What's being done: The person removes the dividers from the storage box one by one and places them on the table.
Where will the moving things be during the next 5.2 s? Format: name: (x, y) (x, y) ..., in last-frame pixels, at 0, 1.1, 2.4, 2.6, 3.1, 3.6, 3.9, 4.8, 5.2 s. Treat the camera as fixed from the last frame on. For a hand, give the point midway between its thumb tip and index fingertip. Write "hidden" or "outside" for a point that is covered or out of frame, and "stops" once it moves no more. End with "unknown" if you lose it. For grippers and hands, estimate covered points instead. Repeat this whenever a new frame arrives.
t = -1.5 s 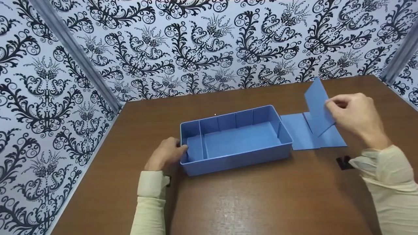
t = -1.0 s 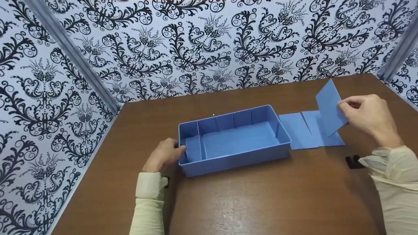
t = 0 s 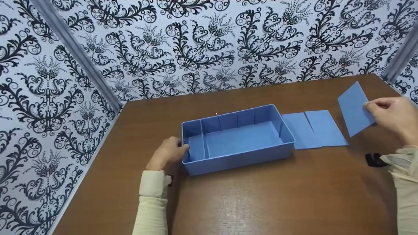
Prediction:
blue plastic divider: (355, 109) (352, 116) (353, 120) (352, 121) (353, 121) (353, 122) stops
right hand: (367, 106) (365, 111) (368, 116) (368, 117) (369, 118) (372, 121) (372, 123) (372, 126) (373, 127)

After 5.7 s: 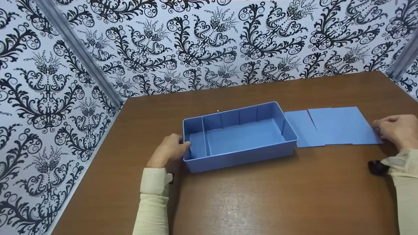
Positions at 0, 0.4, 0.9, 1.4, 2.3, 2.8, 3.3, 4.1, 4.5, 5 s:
right hand: (377, 126) (376, 125) (372, 121) (361, 112) (327, 106) (293, 111) (261, 119) (235, 129) (223, 134) (216, 140)

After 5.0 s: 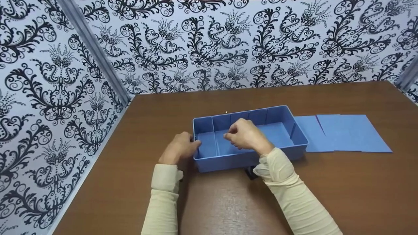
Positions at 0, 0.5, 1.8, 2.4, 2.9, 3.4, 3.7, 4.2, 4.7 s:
right hand: (226, 141) (223, 145) (217, 146) (214, 150) (216, 149) (216, 148) (215, 147) stops

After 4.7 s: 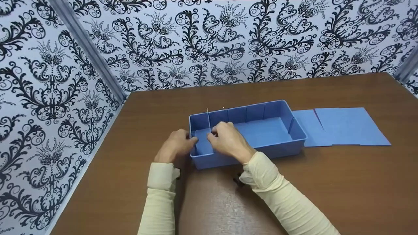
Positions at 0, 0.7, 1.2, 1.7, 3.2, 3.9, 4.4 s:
blue plastic divider: (210, 129) (210, 128) (211, 127) (211, 126) (211, 122) (213, 119) (223, 114)
right hand: (212, 141) (212, 139) (212, 138) (212, 136) (213, 131) (215, 126) (228, 114)

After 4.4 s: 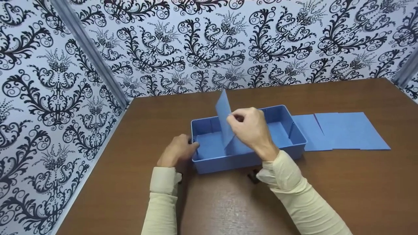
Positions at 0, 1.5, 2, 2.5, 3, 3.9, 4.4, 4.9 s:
blue plastic divider: (225, 119) (330, 115) (341, 117) (341, 126) (341, 136) (346, 148) (346, 156) (345, 161)
right hand: (230, 119) (340, 114) (353, 117) (354, 122) (352, 130) (356, 140) (355, 146) (350, 149)

